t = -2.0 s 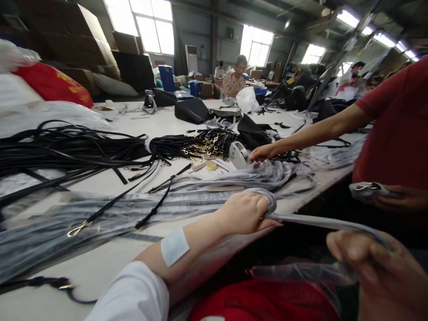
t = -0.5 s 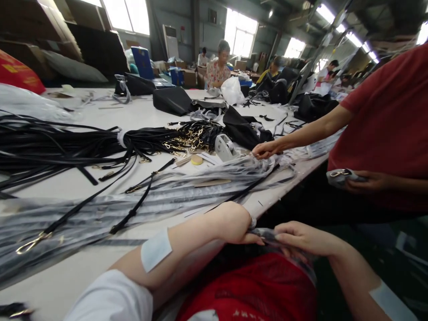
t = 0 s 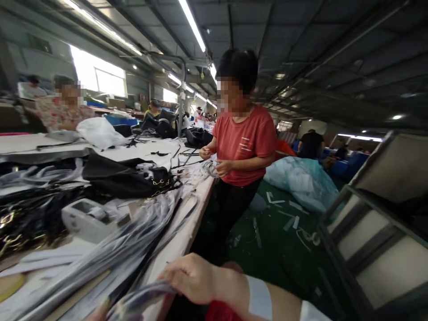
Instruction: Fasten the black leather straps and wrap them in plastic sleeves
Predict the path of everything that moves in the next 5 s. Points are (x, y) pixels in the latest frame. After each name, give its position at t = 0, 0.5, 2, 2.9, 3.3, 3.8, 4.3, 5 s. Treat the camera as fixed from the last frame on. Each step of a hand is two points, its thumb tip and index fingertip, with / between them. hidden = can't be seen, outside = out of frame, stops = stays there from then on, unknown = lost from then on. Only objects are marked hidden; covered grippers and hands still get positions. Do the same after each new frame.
black strap in plastic sleeve: (134, 301) (108, 297) outside outside outside outside outside outside
white and brown paper strip: (79, 297) (79, 297) (79, 297) outside outside outside outside outside
right hand: (162, 282)/(157, 294) outside outside outside outside outside outside outside

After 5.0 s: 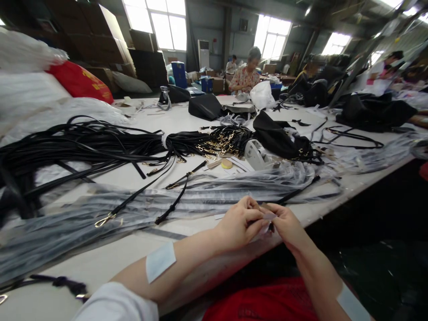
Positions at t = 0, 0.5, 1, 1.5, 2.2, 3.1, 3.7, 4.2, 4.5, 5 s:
black strap in plastic sleeve: (265, 223) (262, 224) (260, 225) (260, 225) (257, 232) (258, 235) (258, 233) (270, 251) (269, 236) (272, 239)
white and brown paper strip: (267, 215) (262, 215) (260, 216) (262, 220) (258, 229) (261, 235) (260, 233) (271, 251) (274, 229) (277, 231)
left hand: (265, 222)/(265, 228) (261, 218)/(258, 226) (262, 218)/(257, 216) (264, 228)/(258, 220) (264, 244)/(262, 230) (266, 250)/(263, 234) (267, 249)/(262, 233) (274, 272)/(276, 218) (283, 254)/(270, 206) (286, 253)/(279, 233)
right hand: (259, 212)/(255, 217) (267, 204)/(259, 221) (265, 213)/(269, 227) (260, 219)/(259, 230) (255, 224)/(256, 232) (262, 230)/(266, 238) (264, 230)/(259, 234) (268, 240)/(267, 243) (274, 221)/(279, 235) (280, 214)/(281, 227)

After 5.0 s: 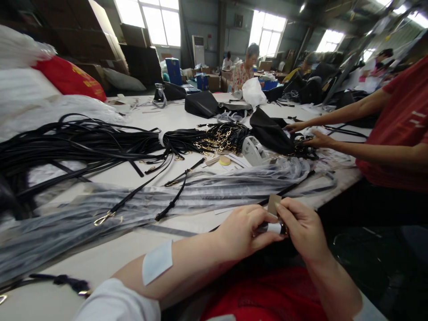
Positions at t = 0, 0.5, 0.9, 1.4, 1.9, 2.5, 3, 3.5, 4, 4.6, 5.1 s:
black strap in plastic sleeve: (270, 229) (261, 216) (264, 221) (257, 217) (259, 229) (256, 238) (257, 237) (258, 234) (238, 196) (239, 184) (224, 162)
white and brown paper strip: (274, 221) (264, 208) (268, 217) (260, 212) (264, 215) (259, 220) (264, 224) (264, 224) (241, 188) (238, 172) (223, 156)
left hand: (283, 241)/(276, 224) (270, 222)/(261, 212) (274, 229)/(264, 219) (268, 222)/(257, 209) (269, 218)/(264, 212) (261, 217)/(260, 215) (270, 223)/(262, 217) (270, 227)/(261, 215) (245, 187)/(238, 186) (243, 167)/(234, 170) (226, 152)/(219, 155)
right hand: (277, 205)/(278, 218) (273, 210)/(269, 216) (270, 203)/(269, 199) (270, 216)/(261, 216) (268, 226)/(262, 213) (264, 224)/(257, 221) (269, 233)/(267, 227) (256, 165)/(255, 166) (238, 151)/(237, 153) (251, 198)/(247, 188) (259, 154)/(257, 155)

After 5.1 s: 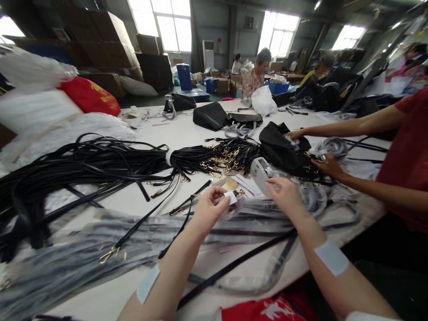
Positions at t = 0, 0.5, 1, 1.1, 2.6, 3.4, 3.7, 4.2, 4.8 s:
black strap in plastic sleeve: (231, 205) (238, 198) (241, 205) (243, 207) (283, 222) (310, 220) (301, 232) (327, 146) hidden
white and brown paper strip: (230, 198) (238, 191) (244, 199) (245, 200) (283, 215) (309, 216) (297, 227) hidden hidden
left hand: (234, 196)/(226, 193) (241, 189)/(233, 188) (248, 198)/(240, 195) (248, 201)/(241, 196) (285, 220)/(279, 206) (301, 243)/(311, 239) unknown
right hand: (269, 184)/(267, 184) (286, 182)/(285, 186) (290, 195)/(290, 200) (291, 195)/(291, 200) (290, 224)/(291, 233) (314, 241)/(304, 228) (300, 248)/(302, 246) (328, 151)/(333, 157) (309, 219)/(305, 218)

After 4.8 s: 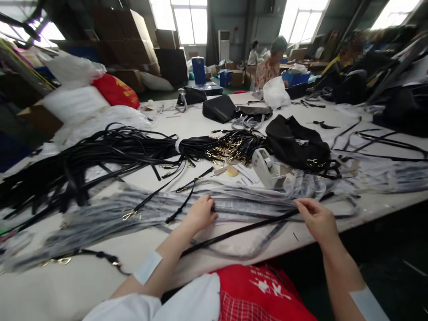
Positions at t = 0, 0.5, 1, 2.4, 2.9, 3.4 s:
black strap in plastic sleeve: hidden (248, 188) (265, 178) hidden outside (391, 270)
left hand: (215, 212)/(215, 205) (250, 195)/(251, 184) (269, 172)/(274, 186) (314, 201)/(317, 208) outside (294, 262)/(276, 272)
right hand: (297, 203)/(294, 203) (271, 223)/(269, 227) (271, 228)/(269, 208) unknown

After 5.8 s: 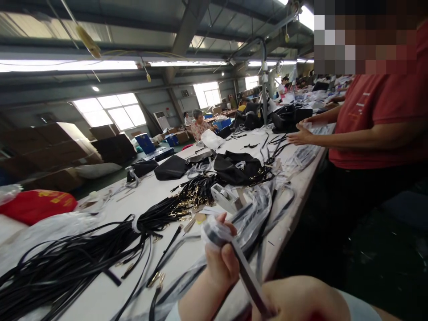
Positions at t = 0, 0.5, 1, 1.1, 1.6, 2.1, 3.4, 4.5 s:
black strap in plastic sleeve: (217, 234) (259, 255) (217, 216) (224, 218) (238, 237) (235, 243) (254, 282) (229, 302)
right hand: outside (273, 268)/(256, 248) (258, 292)/(238, 276) (270, 296)/(257, 310) (269, 233)/(267, 232) (278, 258)/(284, 255) (257, 292)/(262, 290) (233, 304)/(235, 310)

